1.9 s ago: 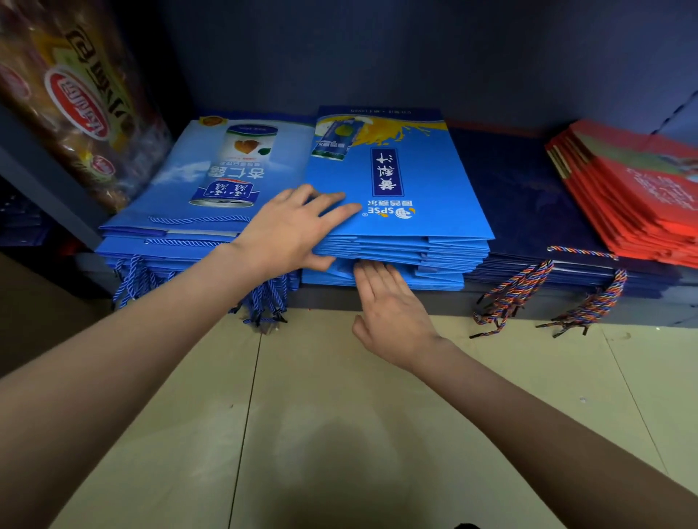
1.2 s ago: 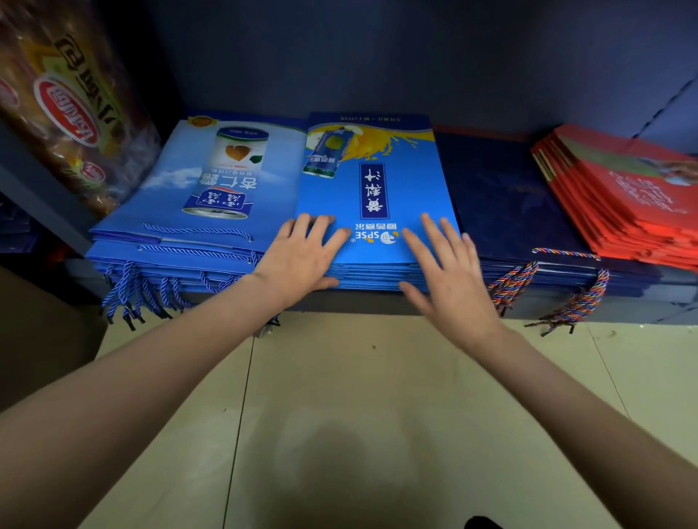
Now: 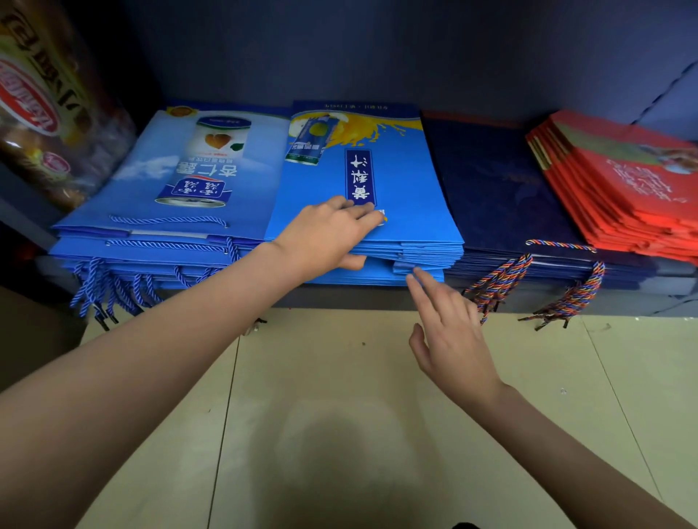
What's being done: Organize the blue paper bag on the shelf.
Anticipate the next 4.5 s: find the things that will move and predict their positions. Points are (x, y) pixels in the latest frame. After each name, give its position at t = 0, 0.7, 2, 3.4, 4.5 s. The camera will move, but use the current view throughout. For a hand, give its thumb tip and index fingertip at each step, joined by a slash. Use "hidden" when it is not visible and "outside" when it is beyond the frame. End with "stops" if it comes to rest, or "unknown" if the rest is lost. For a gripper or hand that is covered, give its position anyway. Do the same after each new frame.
left hand: (366, 250)/(385, 201) (369, 244)/(387, 192) (370, 267)/(377, 211) (373, 256)/(381, 212) (389, 262)/(362, 228)
right hand: (424, 325)/(414, 277) (389, 297)/(399, 253) (397, 271)/(404, 235) (426, 308)/(405, 263) (406, 255)/(415, 234)

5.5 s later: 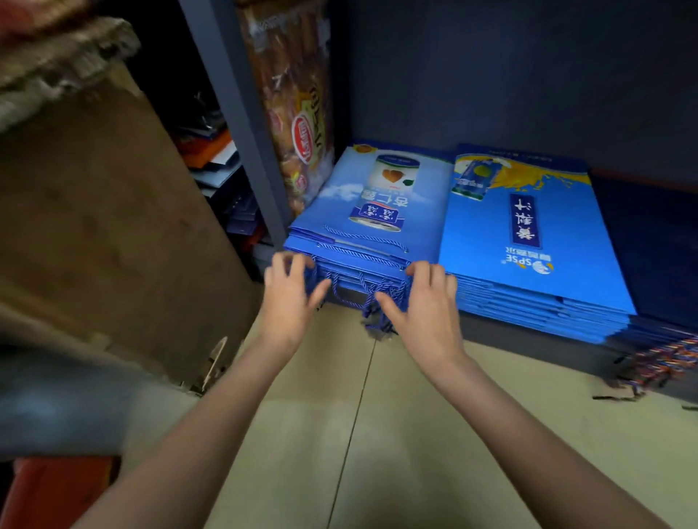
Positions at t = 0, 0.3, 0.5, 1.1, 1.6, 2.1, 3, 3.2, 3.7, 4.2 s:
left hand: (325, 281)/(306, 269) (320, 266)/(290, 256) (304, 254)/(291, 259) (369, 274)/(358, 247) (370, 278)/(353, 249) (377, 278)/(359, 244) (339, 283)/(345, 221) (337, 279)/(343, 223) (328, 279)/(337, 217) (334, 267)/(342, 216)
right hand: (378, 287)/(408, 267) (388, 309)/(393, 277) (414, 295)/(412, 290) (416, 303)/(424, 292) (409, 313)/(416, 310) (407, 291)/(424, 305) (360, 290)/(385, 234) (392, 285)/(391, 230) (381, 305)/(401, 238) (388, 276)/(391, 227)

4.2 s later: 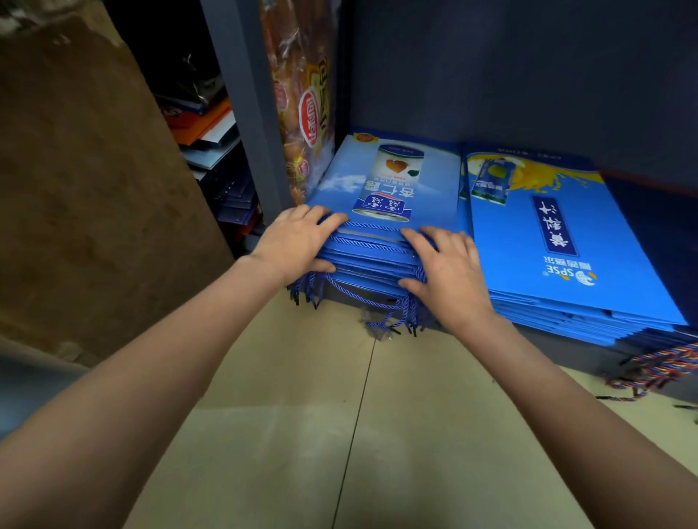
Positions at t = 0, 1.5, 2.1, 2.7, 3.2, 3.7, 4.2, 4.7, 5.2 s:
stack of light blue almond drink paper bags with rope handles: (383, 205) (390, 193) (389, 191) (385, 208) (386, 207) (386, 208) (384, 208) (385, 198) (382, 201)
left hand: (340, 263)/(348, 207) (359, 241)/(370, 186) (362, 230)/(368, 177) (328, 274)/(344, 223) (344, 271)/(351, 220) (334, 242)/(350, 209) (327, 252)/(348, 213) (335, 216)/(355, 181) (314, 234)/(337, 195)
right hand: (399, 274)/(404, 220) (420, 246)/(429, 192) (446, 247)/(435, 187) (427, 313)/(449, 253) (417, 304)/(447, 294) (414, 290)/(414, 300) (392, 281)/(420, 288) (390, 240)/(427, 176) (393, 284)/(402, 206)

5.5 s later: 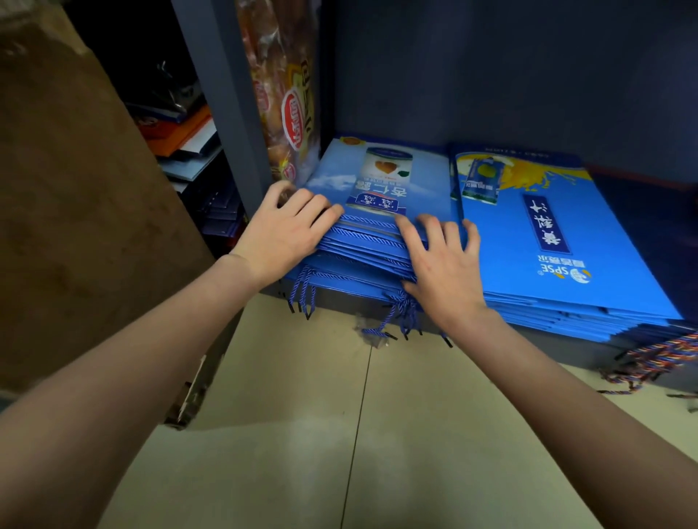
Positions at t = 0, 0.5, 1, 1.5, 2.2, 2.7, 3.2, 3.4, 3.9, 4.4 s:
stack of light blue almond drink paper bags with rope handles: (373, 204) (372, 212) (374, 214) (376, 217) (373, 222) (373, 217) (375, 210) stops
left hand: (307, 233)/(328, 198) (301, 264)/(322, 230) (397, 294)/(390, 297) (318, 287)/(309, 270) (283, 316)/(267, 307) (338, 307)/(300, 255) (332, 263)/(344, 197) (329, 274)/(352, 203) (325, 255)/(355, 198) (321, 260)/(352, 195)
right hand: (412, 291)/(411, 220) (428, 311)/(424, 252) (425, 301)/(424, 300) (418, 315)/(438, 311) (392, 354)/(406, 360) (386, 280)/(398, 234) (387, 278)/(383, 220) (393, 286)/(389, 218) (390, 267)/(386, 204) (396, 274)/(419, 216)

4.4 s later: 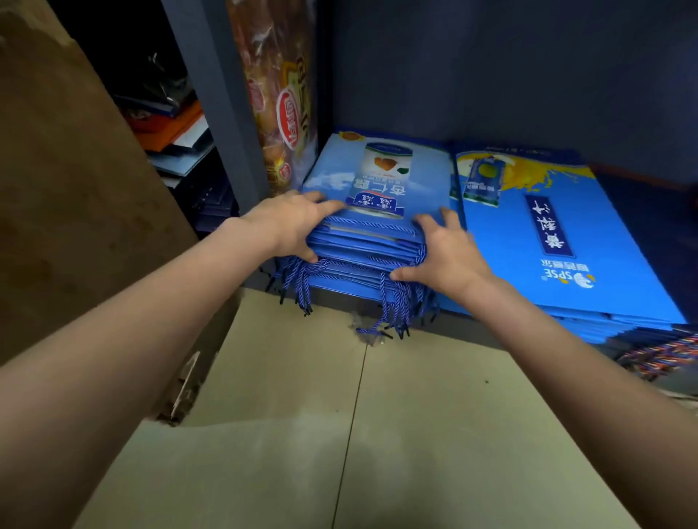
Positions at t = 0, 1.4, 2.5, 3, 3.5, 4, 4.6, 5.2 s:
left hand: (316, 258)/(347, 193) (309, 263)/(322, 246) (317, 269)/(342, 183) (314, 273)/(343, 206) (323, 267)/(330, 201) (327, 303)/(322, 289) (350, 319)/(313, 283) (322, 298)/(316, 283)
right hand: (391, 273)/(415, 214) (397, 263)/(410, 219) (430, 264)/(414, 225) (405, 283)/(404, 239) (365, 291)/(372, 219) (359, 283)/(357, 212) (391, 275)/(359, 225) (356, 296)/(350, 213)

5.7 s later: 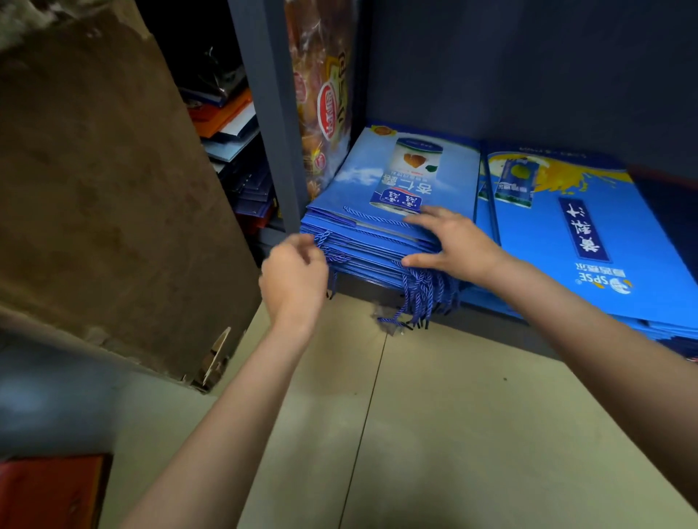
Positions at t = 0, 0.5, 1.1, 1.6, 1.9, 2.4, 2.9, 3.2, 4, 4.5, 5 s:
stack of light blue almond drink paper bags with rope handles: (397, 203) (401, 201) (399, 201) (400, 192) (398, 206) (399, 205) (395, 204) (400, 203) (403, 197) (405, 190) (410, 178)
left hand: (306, 247)/(311, 239) (362, 246)/(371, 199) (358, 249)/(384, 202) (337, 234)/(369, 202) (332, 259)/(363, 227) (337, 262)/(379, 208) (378, 284)/(419, 215) (386, 275)/(413, 215) (378, 262)/(399, 225) (381, 239)/(385, 208) (410, 201)/(426, 172)
right hand: (398, 260)/(402, 207) (422, 250)/(424, 215) (418, 270)/(413, 217) (420, 237)/(419, 188) (422, 289)/(422, 237) (401, 284)/(405, 219) (423, 304)/(432, 229) (430, 291)/(435, 227) (428, 272)/(426, 212) (416, 234)/(432, 192) (423, 211)/(435, 170)

